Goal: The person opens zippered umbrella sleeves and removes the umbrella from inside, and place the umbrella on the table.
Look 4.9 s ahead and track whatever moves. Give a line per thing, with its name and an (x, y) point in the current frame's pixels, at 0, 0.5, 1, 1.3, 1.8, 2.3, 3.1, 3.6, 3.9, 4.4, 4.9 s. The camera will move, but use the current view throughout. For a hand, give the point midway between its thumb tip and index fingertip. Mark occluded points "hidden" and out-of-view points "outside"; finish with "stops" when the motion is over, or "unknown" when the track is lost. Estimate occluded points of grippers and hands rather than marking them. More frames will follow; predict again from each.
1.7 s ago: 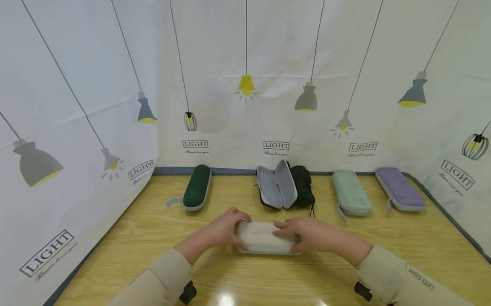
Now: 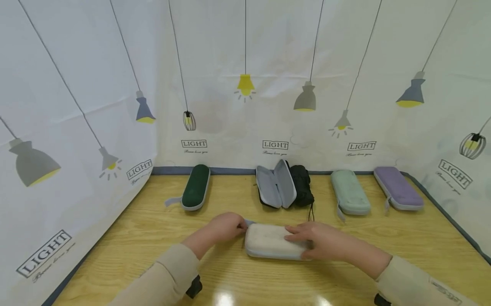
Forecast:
cream zippered umbrella case: (278, 241) (292, 241) (295, 238) (297, 239) (297, 240) (298, 249) (298, 248) (292, 243) (291, 240) stops
left hand: (244, 229) (255, 233) (259, 235) (258, 231) (258, 232) (263, 231) (270, 233) (270, 237) (265, 245) (266, 254) (270, 265)
right hand: (291, 243) (304, 242) (306, 241) (307, 246) (309, 243) (307, 258) (299, 258) (291, 254) (286, 249) stops

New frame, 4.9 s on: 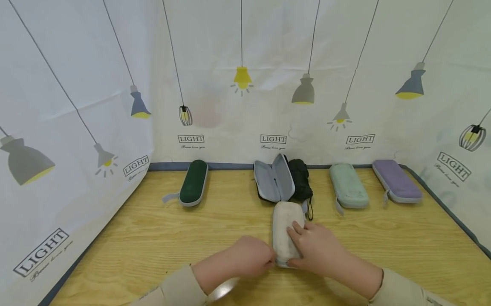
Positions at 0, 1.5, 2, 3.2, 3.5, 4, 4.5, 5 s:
left hand: (268, 261) (273, 235) (280, 214) (286, 207) (286, 207) (285, 209) stops
right hand: (287, 242) (288, 261) (280, 264) (282, 264) (284, 268) (308, 270) (313, 253) (312, 239)

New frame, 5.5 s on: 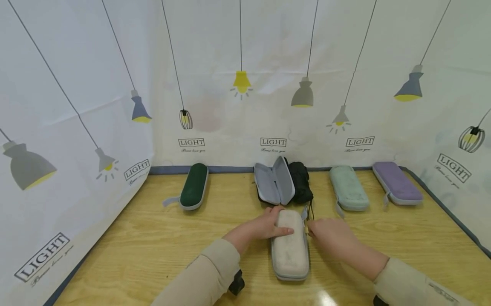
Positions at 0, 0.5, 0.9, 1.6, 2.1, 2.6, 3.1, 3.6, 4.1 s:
cream zippered umbrella case: (290, 244) (290, 244) (289, 244) (289, 244) (289, 243) (292, 244) (298, 243) (305, 243) (307, 243)
cream folded umbrella: hidden hidden hidden hidden hidden (285, 242) (288, 244) (295, 243) (296, 243)
left hand: (286, 215) (286, 215) (274, 218) (271, 225) (272, 224) (273, 230) (272, 231) (278, 226) (281, 229)
right hand: (311, 230) (307, 226) (287, 239) (275, 267) (279, 255) (288, 257) (288, 242) (288, 229) (289, 228)

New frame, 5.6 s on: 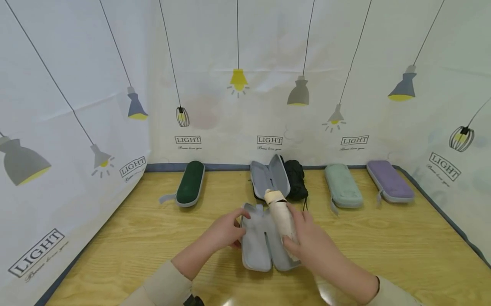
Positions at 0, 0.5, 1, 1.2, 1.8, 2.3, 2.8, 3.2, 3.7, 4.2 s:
cream zippered umbrella case: (267, 238) (245, 235) (238, 235) (238, 235) (238, 235) (234, 233) (226, 225) (220, 218) (216, 205) (213, 196)
cream folded umbrella: (283, 223) (288, 225) (277, 233) (277, 234) (280, 235) (274, 235) (260, 233) (249, 226) (239, 216) (236, 206)
left hand: (249, 220) (227, 220) (221, 220) (220, 218) (214, 230) (211, 228) (208, 225) (208, 223) (206, 211) (206, 199)
right hand: (284, 217) (286, 217) (276, 226) (274, 227) (285, 241) (278, 240) (262, 240) (253, 234) (244, 226) (239, 214)

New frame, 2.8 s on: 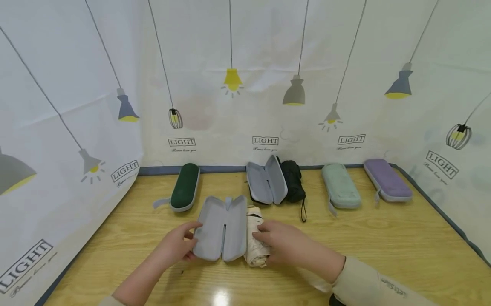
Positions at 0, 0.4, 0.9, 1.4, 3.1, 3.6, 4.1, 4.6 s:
cream zippered umbrella case: (222, 229) (216, 222) (212, 208) (209, 199) (210, 185) (206, 188) stops
cream folded umbrella: (257, 237) (246, 230) (236, 220) (232, 209) (231, 187) stops
left hand: (203, 229) (204, 228) (202, 215) (201, 203) (204, 191) (191, 188) (185, 189) (177, 194)
right hand: (260, 244) (250, 237) (241, 229) (235, 217) (235, 194) (236, 200) (243, 212) (248, 222)

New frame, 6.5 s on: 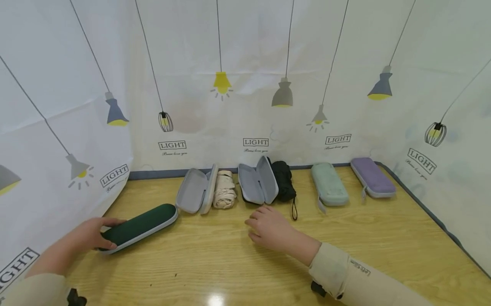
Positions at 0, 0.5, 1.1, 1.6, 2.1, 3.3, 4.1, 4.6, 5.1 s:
dark green zippered umbrella case: (139, 228) (153, 232) (176, 234) (206, 235) (235, 239) (263, 236) (268, 240) (269, 240) (275, 238)
left hand: (129, 230) (142, 235) (163, 236) (191, 236) (218, 236) (239, 218) (243, 224) stops
right hand: (248, 225) (246, 226) (245, 227) (248, 227) (256, 233) (283, 235) (288, 236) stops

